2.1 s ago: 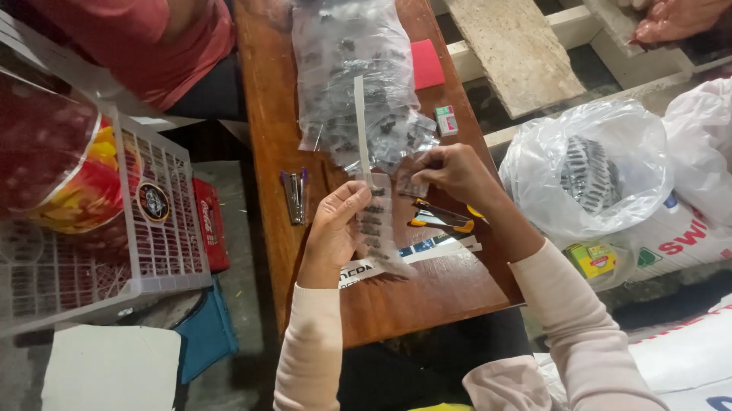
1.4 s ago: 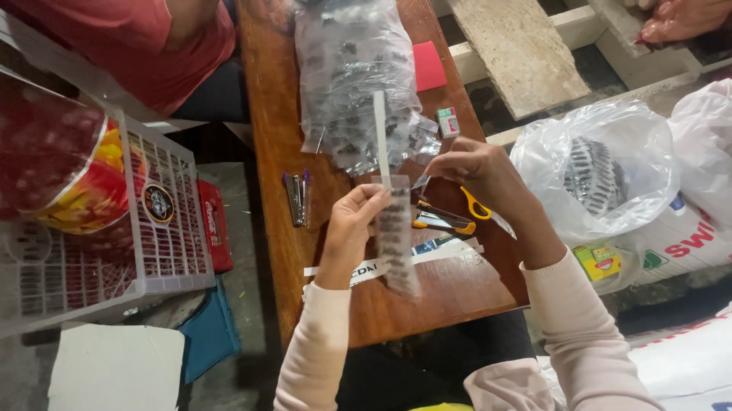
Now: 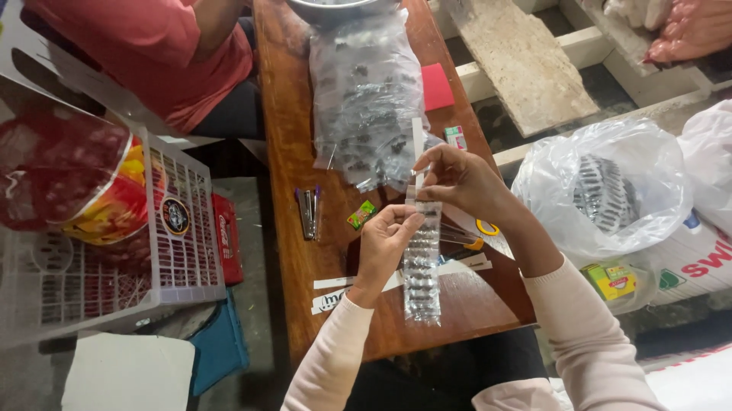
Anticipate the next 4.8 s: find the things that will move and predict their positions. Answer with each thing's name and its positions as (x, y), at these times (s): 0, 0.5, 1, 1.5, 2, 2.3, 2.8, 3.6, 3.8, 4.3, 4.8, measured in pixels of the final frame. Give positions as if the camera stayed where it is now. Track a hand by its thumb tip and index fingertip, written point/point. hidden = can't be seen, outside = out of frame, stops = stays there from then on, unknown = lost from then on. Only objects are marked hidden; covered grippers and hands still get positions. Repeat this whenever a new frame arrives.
small clear sachet with dark contents: (424, 198) (425, 206) (419, 212) stops
right hand: (419, 198)/(415, 171) (420, 197)/(415, 169) (413, 204)/(406, 176) (425, 205)/(417, 178) (424, 202)/(417, 182) (415, 207)/(416, 206) (411, 202)/(415, 203) (426, 193)/(423, 195) (426, 196)/(424, 197) (425, 198)/(420, 197) (415, 204)/(413, 205)

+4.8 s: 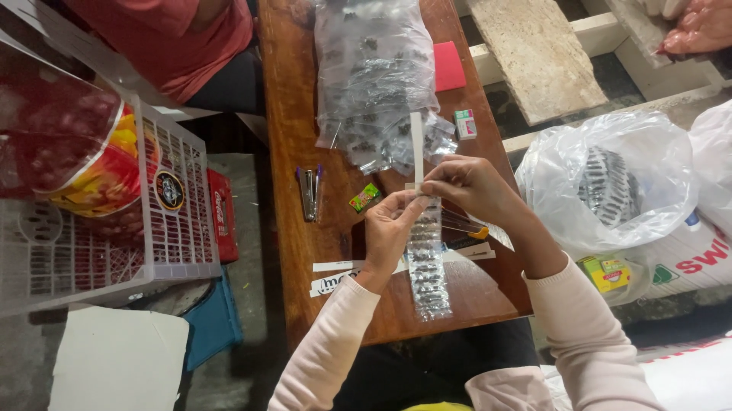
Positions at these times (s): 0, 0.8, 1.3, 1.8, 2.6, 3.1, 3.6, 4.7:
yellow and metal stapler: (464, 227) (448, 218) (467, 177) (457, 198) (450, 197) (457, 192) (464, 215) (464, 215)
left hand: (429, 198)/(424, 191) (421, 193)/(419, 190) (429, 202)/(426, 196) (436, 206)/(435, 195) (430, 210)/(431, 195) (424, 199)/(422, 192) (425, 196)/(424, 188) (415, 193)/(419, 189)
right hand: (426, 188)/(423, 190) (444, 242)/(449, 208) (463, 192)/(454, 165) (438, 219)/(431, 187) (429, 217)/(438, 200) (446, 211)/(444, 186) (428, 188)/(425, 192) (432, 190)/(427, 191)

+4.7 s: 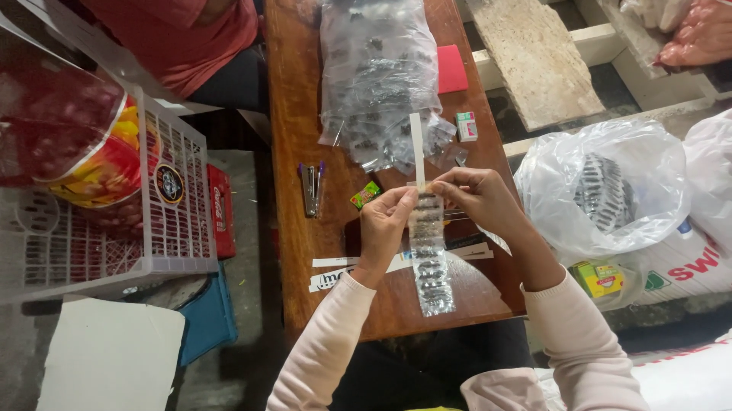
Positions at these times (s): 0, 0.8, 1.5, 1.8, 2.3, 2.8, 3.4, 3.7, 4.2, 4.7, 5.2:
cardboard strip with stapled sachets: (427, 226) (411, 217) (404, 211) (410, 214) (413, 215) (412, 218) (418, 220) (426, 222) (422, 219) (421, 218) (428, 227)
small clear sachet with dark contents: (454, 158) (448, 159) hidden hidden hidden (465, 156) (448, 175) (442, 176) (436, 182) (439, 169) (431, 178)
left hand: (417, 191)/(421, 187) (406, 185)/(405, 178) (392, 180)/(391, 176) (399, 185)/(398, 180) (401, 184)/(400, 180) (402, 186)/(403, 180) (405, 189)/(408, 185) (413, 188)/(418, 185) (405, 188)/(411, 182) (411, 187)/(411, 182) (429, 198)/(427, 183)
right hand: (434, 187)/(429, 189) (460, 158)/(457, 152) (469, 141)/(483, 142) (473, 182)/(484, 179) (471, 169)/(469, 147) (459, 149)/(463, 141) (466, 159)/(453, 157) (454, 172)/(446, 160) (440, 199)/(436, 175) (447, 171)/(440, 165) (438, 173)/(439, 171)

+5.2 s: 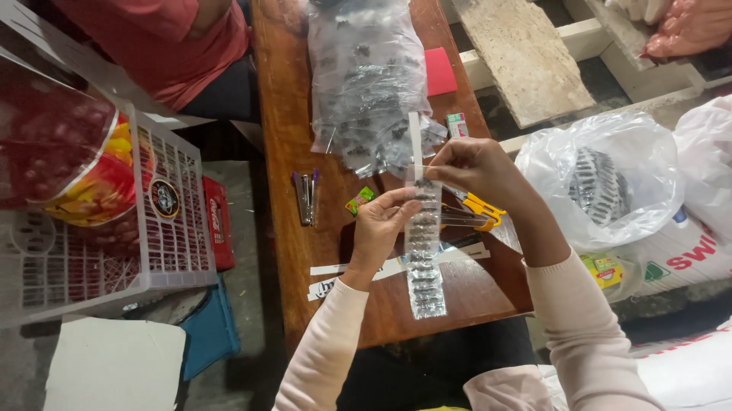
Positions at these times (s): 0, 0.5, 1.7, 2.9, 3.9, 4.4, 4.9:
small clear sachet with dark contents: (423, 182) (426, 185) (427, 193) (423, 198) (422, 198) stops
right hand: (430, 175)/(430, 173) (431, 181)/(429, 175) (422, 182)/(423, 180) (416, 194)/(418, 188) (422, 188)/(422, 191) (427, 174)/(425, 182) (430, 183)/(430, 184)

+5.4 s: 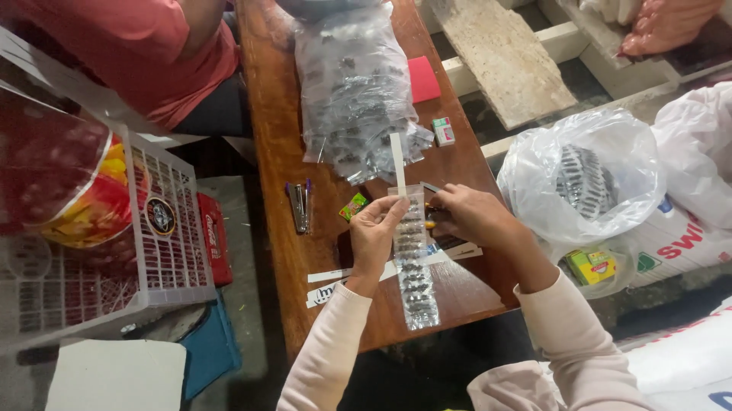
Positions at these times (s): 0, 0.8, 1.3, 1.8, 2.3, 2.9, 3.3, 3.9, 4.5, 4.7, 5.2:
cardboard strip with stapled sachets: (411, 242) (414, 240) (413, 243) (416, 247) (416, 247) (419, 253) (405, 246) (393, 238) (373, 233) (376, 227) (383, 225)
yellow and metal stapler: (437, 216) (451, 182) (446, 189) (437, 197) (432, 198) (441, 197) (433, 206) stops
left hand: (409, 201)/(406, 198) (414, 204)/(411, 200) (418, 204)/(414, 197) (415, 207)/(416, 200) (416, 209)/(417, 200) (415, 214)/(417, 202) (397, 196)/(395, 199) (382, 193)/(378, 191) (356, 194)/(351, 195) (356, 189)/(354, 194) (368, 184)/(365, 191)
right hand: (438, 231)/(436, 208) (441, 204)/(432, 175) (433, 214)/(425, 181) (422, 220)/(422, 199) (412, 217)/(427, 200) (416, 213)/(436, 203) (430, 225)/(431, 196) (399, 265)/(397, 218) (428, 151)/(424, 138) (429, 137)/(419, 128) (417, 145)/(425, 133)

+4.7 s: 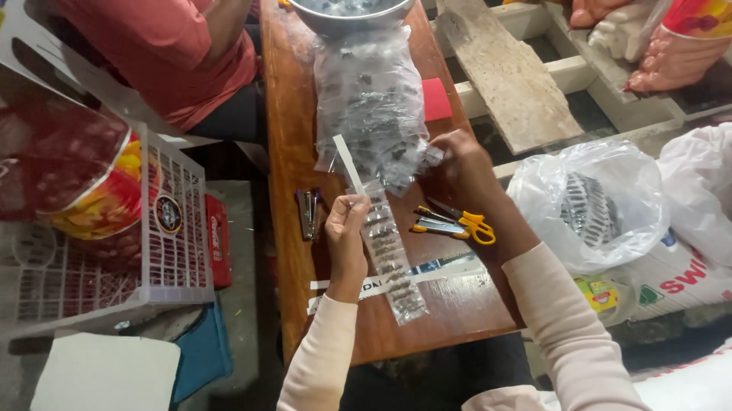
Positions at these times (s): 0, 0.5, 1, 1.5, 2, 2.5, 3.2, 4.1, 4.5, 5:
cardboard strip with stapled sachets: (383, 236) (391, 235) (394, 239) (398, 241) (401, 243) (401, 245) (413, 251) stops
small clear sachet with dark contents: (430, 156) (430, 154) (427, 156) (435, 172) (428, 172) (426, 171) (418, 201) (418, 205) stops
left hand: (367, 198)/(364, 203) (379, 194)/(375, 200) (382, 197)/(380, 203) (388, 200)/(386, 205) (391, 200)/(389, 205) (393, 201)/(391, 205) (418, 218)/(412, 208) (418, 215)/(413, 208) (410, 210)/(409, 208) (410, 211)/(409, 209)
right hand: (439, 154)/(430, 144) (426, 161)/(435, 150) (430, 162)/(434, 152) (438, 170)/(437, 168) (438, 172)/(431, 169) (437, 172)/(425, 168) (430, 196)/(421, 181) (412, 199)/(407, 177) (410, 200)/(408, 179) (411, 201)/(416, 171)

